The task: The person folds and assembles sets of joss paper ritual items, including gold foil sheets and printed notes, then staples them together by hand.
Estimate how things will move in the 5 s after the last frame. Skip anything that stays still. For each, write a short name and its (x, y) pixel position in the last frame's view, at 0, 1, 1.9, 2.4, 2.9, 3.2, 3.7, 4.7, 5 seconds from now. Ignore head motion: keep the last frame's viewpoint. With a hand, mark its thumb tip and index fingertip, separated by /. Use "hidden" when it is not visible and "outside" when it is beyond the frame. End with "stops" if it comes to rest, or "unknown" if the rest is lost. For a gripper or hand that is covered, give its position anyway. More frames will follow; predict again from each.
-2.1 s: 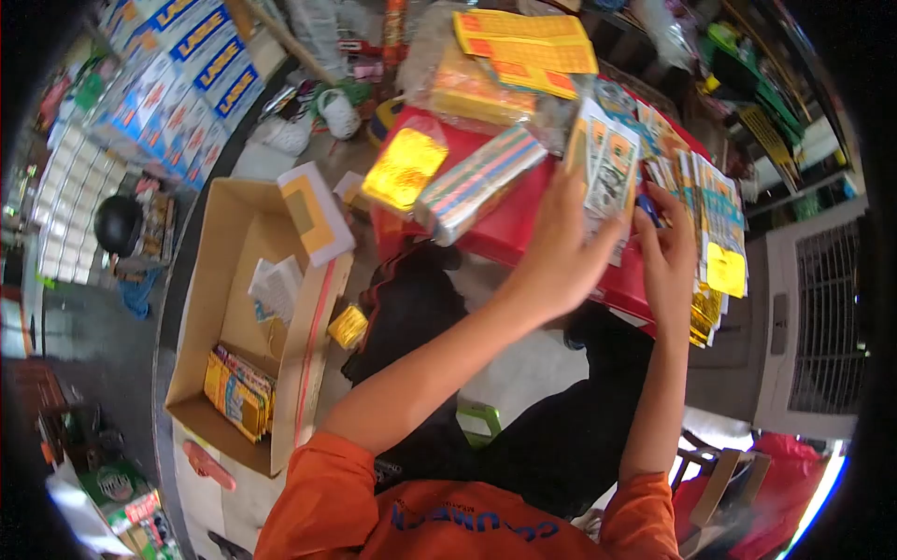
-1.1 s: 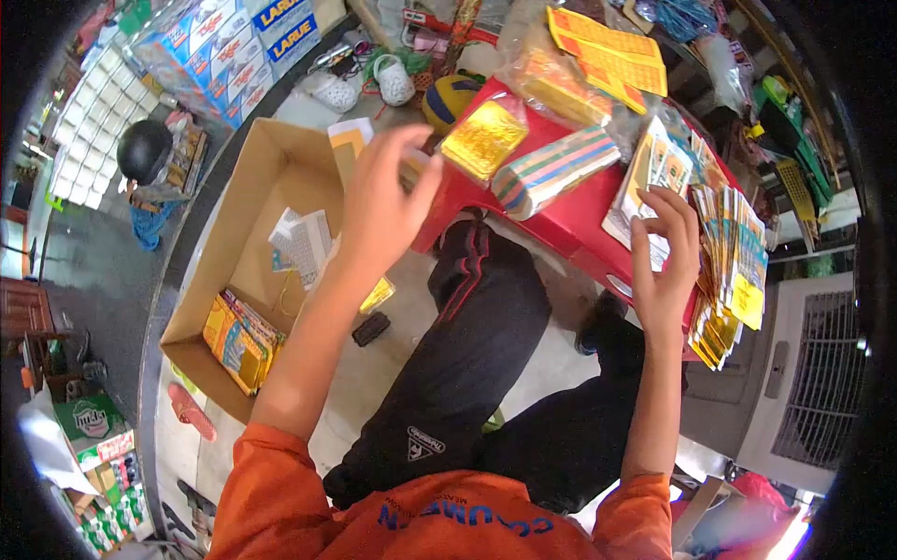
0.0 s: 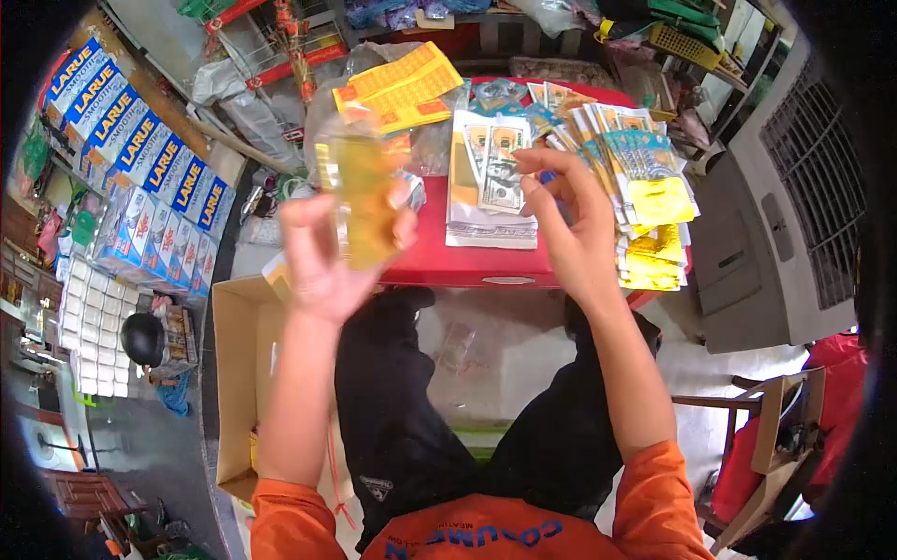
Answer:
plastic packet of gold foil sheets: (359, 193) (444, 226) (465, 253) (465, 233) (456, 222) (346, 218) (329, 230) (326, 236) (326, 236)
folded gold foil sheet: hidden hidden hidden hidden (522, 191) (567, 161) (509, 185) (495, 202) (497, 211)
left hand: (317, 188)/(400, 153) (496, 229)/(433, 185) (491, 239)/(459, 205) (487, 243)/(465, 184) (466, 241)/(446, 172) (396, 223)/(333, 169) (319, 210)/(315, 211) (506, 247)/(480, 171) (499, 263)/(481, 182)
right hand: (529, 189)/(523, 160) (510, 246)/(490, 218) (506, 265)/(486, 237) (498, 243)/(509, 231) (555, 185)/(559, 189) (619, 149)/(604, 162) (561, 169)/(551, 180) (505, 237)/(511, 162) (498, 255)/(497, 169)

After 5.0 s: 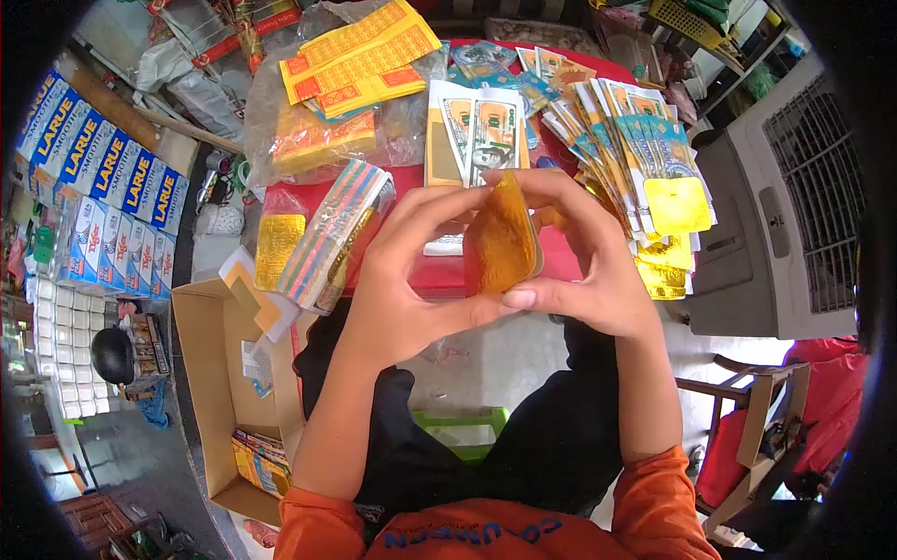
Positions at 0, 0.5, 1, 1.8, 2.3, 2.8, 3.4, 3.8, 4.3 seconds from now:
folded gold foil sheet: (502, 238) (470, 215) (527, 204) (509, 231) (488, 206) (463, 195) (461, 180) (449, 181) (449, 179)
left hand: (502, 304)/(478, 192) (344, 203)/(417, 164) (333, 188)/(468, 176) (413, 253)/(461, 161) (470, 222)/(461, 201) (458, 227)/(431, 179) (467, 227)/(411, 165) (450, 228)/(406, 172) (457, 226)/(426, 175)
right hand: (506, 306)/(503, 178) (565, 186)/(537, 194) (578, 179)/(560, 198) (551, 195)/(552, 227) (568, 175)/(529, 195) (591, 166)/(576, 155) (528, 194)/(524, 172) (462, 209)/(457, 186) (473, 215)/(470, 186)

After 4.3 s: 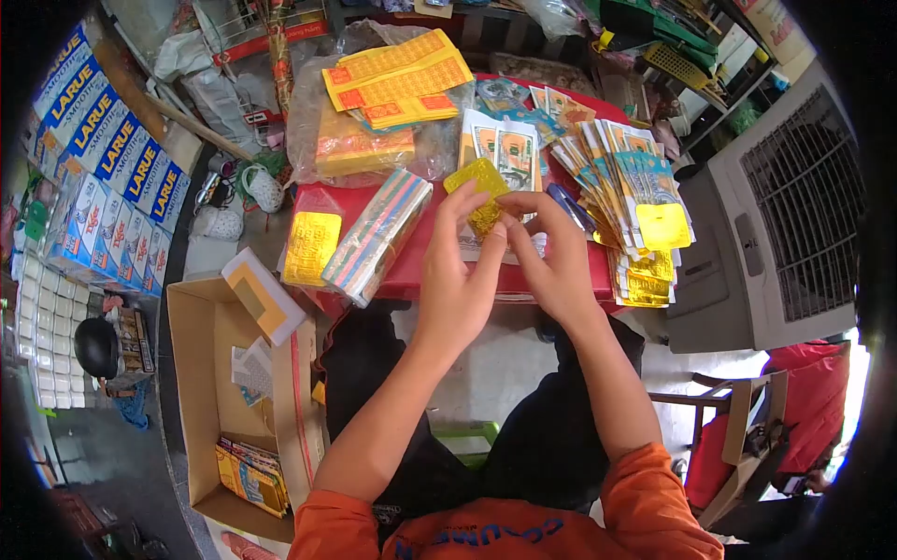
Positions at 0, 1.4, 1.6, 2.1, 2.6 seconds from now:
left hand: (502, 229)/(475, 186) (488, 233)/(494, 217) (494, 233)/(500, 218) (267, 390)/(269, 379) (357, 436)/(334, 416)
right hand: (511, 222)/(509, 199) (615, 359)/(614, 340) (605, 353)/(608, 331) (575, 319)/(572, 299) (557, 315)/(557, 290)

